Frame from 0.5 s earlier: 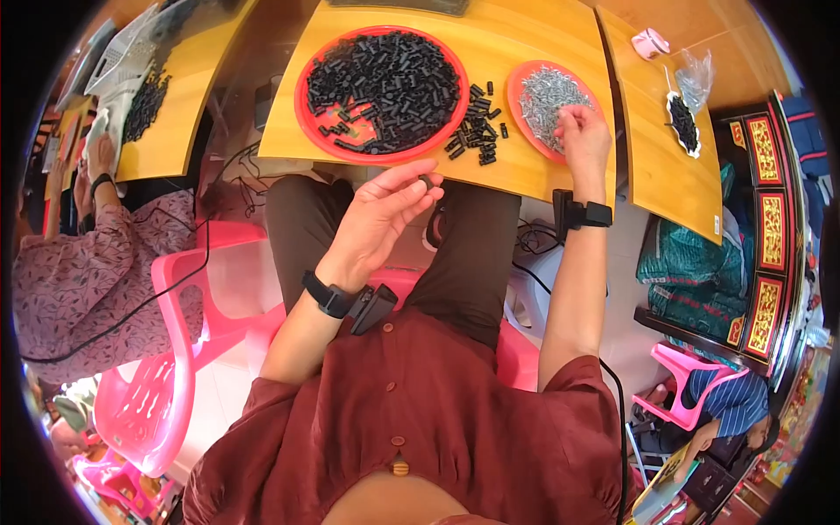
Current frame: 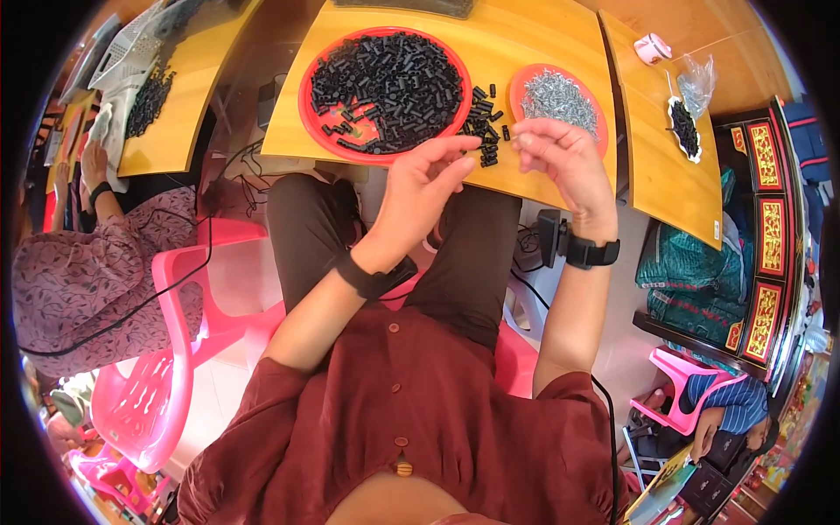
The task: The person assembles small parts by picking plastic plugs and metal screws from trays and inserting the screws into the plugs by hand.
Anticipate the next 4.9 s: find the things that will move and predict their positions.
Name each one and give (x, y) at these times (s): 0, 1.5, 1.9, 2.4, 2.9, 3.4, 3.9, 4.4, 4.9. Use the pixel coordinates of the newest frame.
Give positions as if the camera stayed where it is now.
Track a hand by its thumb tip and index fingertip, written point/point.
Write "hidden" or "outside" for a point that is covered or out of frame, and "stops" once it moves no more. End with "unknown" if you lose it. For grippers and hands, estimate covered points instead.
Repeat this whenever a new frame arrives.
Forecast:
black plastic plug: hidden hidden hidden hidden hidden (377, 174) (367, 176) (355, 193) (325, 171)
left hand: (472, 164)/(477, 149) (442, 169)/(450, 162) (438, 161)/(449, 160) (440, 153)/(445, 151) (362, 151)/(373, 147) (365, 170)/(378, 160) (368, 183)/(362, 151) (351, 195)/(343, 168) (316, 177)/(326, 166)
right hand: (524, 138)/(514, 129) (457, 180)/(435, 162) (453, 168)/(430, 150) (444, 166)/(419, 145) (564, 103)/(572, 91) (387, 162)/(383, 153) (379, 167)/(376, 160) (370, 195)/(353, 182) (334, 172)/(331, 164)

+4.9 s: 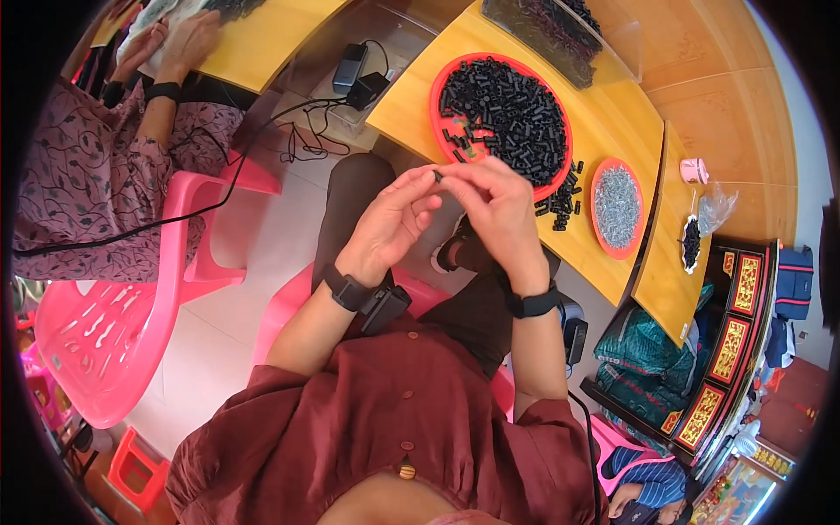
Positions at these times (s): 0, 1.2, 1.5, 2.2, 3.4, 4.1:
black plastic plug: (437, 176) (449, 180) (455, 185) (460, 183) (466, 197) (470, 199)
small silver metal screw: hidden (463, 181) (467, 196) (496, 188) (473, 208) hidden
left hand: (421, 175)/(432, 169) (429, 174)/(442, 173) (438, 179)/(447, 175) (445, 176)/(455, 172) (448, 187)/(458, 180) (458, 195)/(464, 185)
right hand: (454, 184)/(453, 175) (475, 192)/(472, 170) (484, 208)/(480, 199) (506, 191)/(500, 175) (478, 215)/(487, 195) (477, 218)/(496, 192)

